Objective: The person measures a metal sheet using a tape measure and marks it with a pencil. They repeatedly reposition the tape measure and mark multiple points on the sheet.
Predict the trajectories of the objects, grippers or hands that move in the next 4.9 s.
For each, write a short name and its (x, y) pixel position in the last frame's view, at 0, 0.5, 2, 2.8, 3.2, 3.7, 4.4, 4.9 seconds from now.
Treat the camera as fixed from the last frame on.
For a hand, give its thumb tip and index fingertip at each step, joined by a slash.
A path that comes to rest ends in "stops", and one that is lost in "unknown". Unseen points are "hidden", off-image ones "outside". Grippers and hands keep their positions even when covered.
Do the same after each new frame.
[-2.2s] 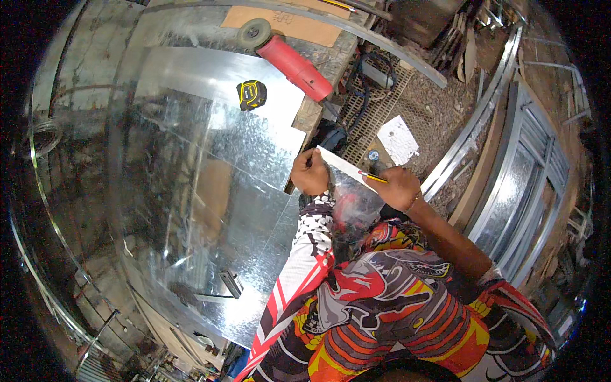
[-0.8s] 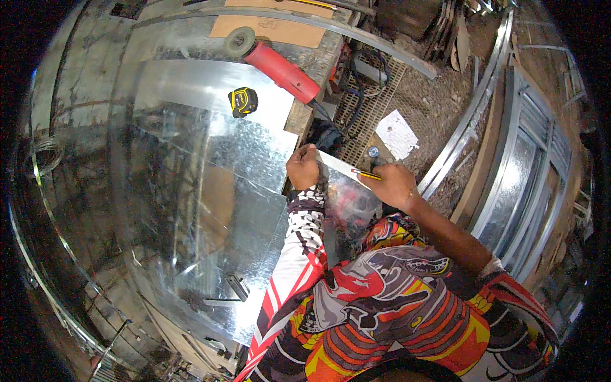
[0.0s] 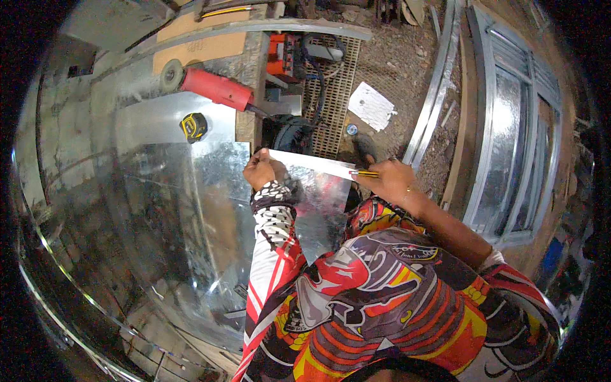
yellow and black pencil: (368, 174) (364, 171) (366, 171) (362, 167) (355, 161) (357, 162) (349, 159) (352, 152)
left hand: (268, 149)/(267, 153) (263, 152)/(264, 156) (265, 154)/(265, 157) (272, 163)/(264, 150) (296, 158)/(293, 143) (347, 173)/(340, 159) (339, 164)/(334, 153) (347, 163)/(344, 156)
right hand: (356, 180)/(372, 177) (355, 177)/(373, 178) (357, 178)/(373, 166) (354, 174)/(350, 165) (350, 172)/(352, 167) (351, 170)/(353, 165) (346, 169)/(347, 167) (350, 164)/(348, 165)

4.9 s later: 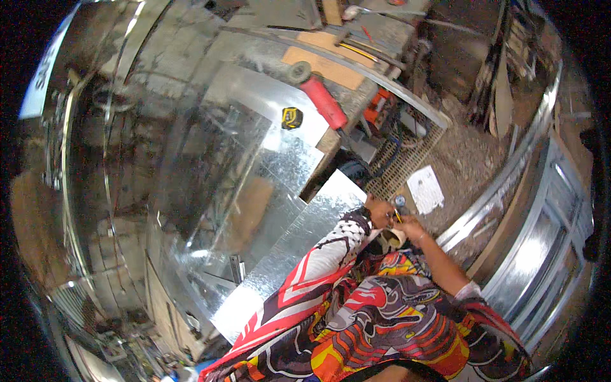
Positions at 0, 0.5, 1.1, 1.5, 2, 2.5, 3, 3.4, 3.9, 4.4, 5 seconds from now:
yellow and black pencil: (398, 216) (409, 219) (427, 150) (367, 86) (362, 87) (378, 117) (399, 166) (393, 188) (387, 212) (376, 218) (300, 169)
roll of masking tape: (393, 237) (403, 241) (418, 181) (383, 128) (346, 85) stops
long narrow metal sheet: (284, 253) (284, 253) (284, 253) (284, 253) (284, 253) (275, 298) (260, 297) (211, 276) (232, 256) (232, 255) (243, 270)
left hand: (389, 223)/(389, 217) (394, 219)/(394, 215) (371, 246)/(362, 228) (315, 287)/(303, 286) (326, 311)/(320, 312) (284, 308)/(283, 308) (262, 312)/(268, 311) (214, 288)/(217, 291) (227, 260)/(221, 264) (251, 293)/(243, 292) (305, 289)/(299, 288)
right hand: (392, 224)/(390, 225) (397, 235)/(398, 234) (423, 164)/(427, 138) (373, 81)/(359, 65) (362, 92)/(361, 83) (375, 173)/(384, 173) (388, 168)/(401, 179) (379, 207)/(389, 215) (371, 215)/(378, 218) (357, 222)/(366, 226) (306, 179)/(303, 156)

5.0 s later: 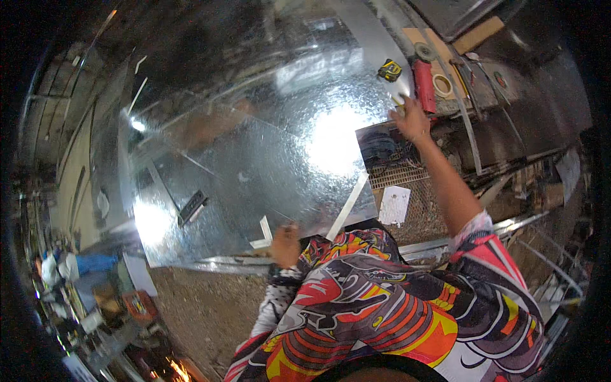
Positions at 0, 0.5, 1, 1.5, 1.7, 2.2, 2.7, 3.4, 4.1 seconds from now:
yellow and black pencil: (394, 102) (367, 77) (395, 71) (352, 256) (347, 246) (369, 174) (368, 175) (362, 192) (374, 150)
long narrow metal sheet: (243, 158) (246, 190) stops
yellow and black tape measure: (389, 71) (388, 70) (387, 69) (348, 257) (345, 247) (368, 176) (369, 177) (361, 189) (364, 189)
left hand: (294, 227)/(282, 224) (314, 252)/(316, 254) (313, 273)/(304, 272) (338, 257)/(332, 252) (340, 258)/(334, 250) (294, 273)/(294, 275) (322, 246)/(320, 242) (335, 221)/(335, 221) (335, 220)/(335, 221)
right hand: (393, 114)/(405, 95) (366, 89)/(371, 65) (381, 83)/(383, 74) (350, 275)/(341, 248) (345, 265)/(339, 244) (369, 195)/(364, 176) (369, 193)/(369, 170) (361, 207)/(360, 180) (354, 154)/(358, 166)

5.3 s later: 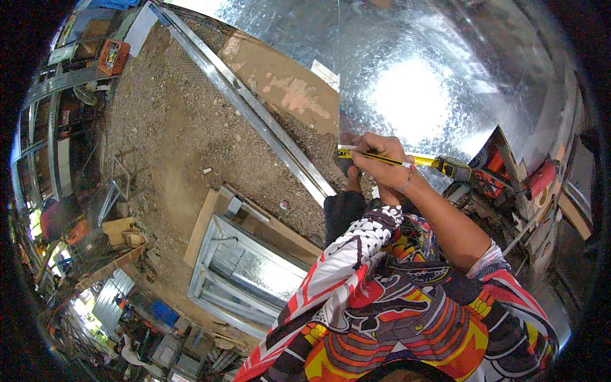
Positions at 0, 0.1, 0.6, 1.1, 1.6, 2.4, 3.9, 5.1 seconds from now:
yellow and black pencil: (380, 159) (380, 159) (375, 160) (377, 158) (408, 155) (401, 156) (377, 153) (373, 153)
yellow and black tape measure: (453, 169) (453, 170) (451, 170) (450, 169) (447, 165) (439, 163) stops
left hand: (405, 167)/(394, 155) (405, 167)/(394, 156) (405, 167)/(394, 155) (405, 166)/(393, 154) (398, 159)/(387, 146) (321, 147)/(321, 144) stops
right hand: (356, 155)/(364, 155) (355, 156)/(363, 157) (353, 158)/(362, 157) (352, 154)/(359, 153) (380, 139)/(378, 136) (372, 139)/(369, 133) (349, 147)/(357, 148) (349, 149)/(353, 145)

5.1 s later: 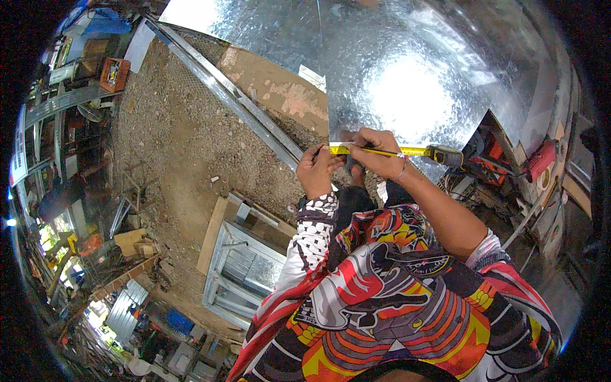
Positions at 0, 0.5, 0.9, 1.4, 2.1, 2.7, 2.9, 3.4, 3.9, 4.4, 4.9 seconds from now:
yellow and black pencil: (376, 152) (380, 150) (398, 154) (396, 155) (393, 157) (389, 155) (391, 153) (389, 156) (389, 154) (397, 152) (395, 154)
yellow and black tape measure: (446, 157) (446, 156) (444, 155) (441, 156) (441, 156) (440, 156) (441, 156) (438, 156) (436, 155) (435, 155) (430, 155)
left hand: (323, 146)/(323, 145) (323, 146)/(324, 145) (323, 147)/(323, 146) (316, 147)/(316, 146) (315, 148)/(314, 146) (313, 148)/(312, 146) (313, 147)/(311, 145) (309, 147)/(309, 145) (308, 147)/(308, 145) (308, 148)/(307, 146) (303, 148)/(301, 146)
right hand: (352, 150)/(356, 145) (352, 146)/(361, 147) (365, 146)/(375, 150) (364, 149)/(375, 153) (363, 149)/(373, 153) (360, 149)/(372, 152) (361, 148)/(372, 151) (365, 147)/(377, 152) (361, 147)/(373, 152) (368, 145)/(376, 150) (366, 145)/(377, 151)

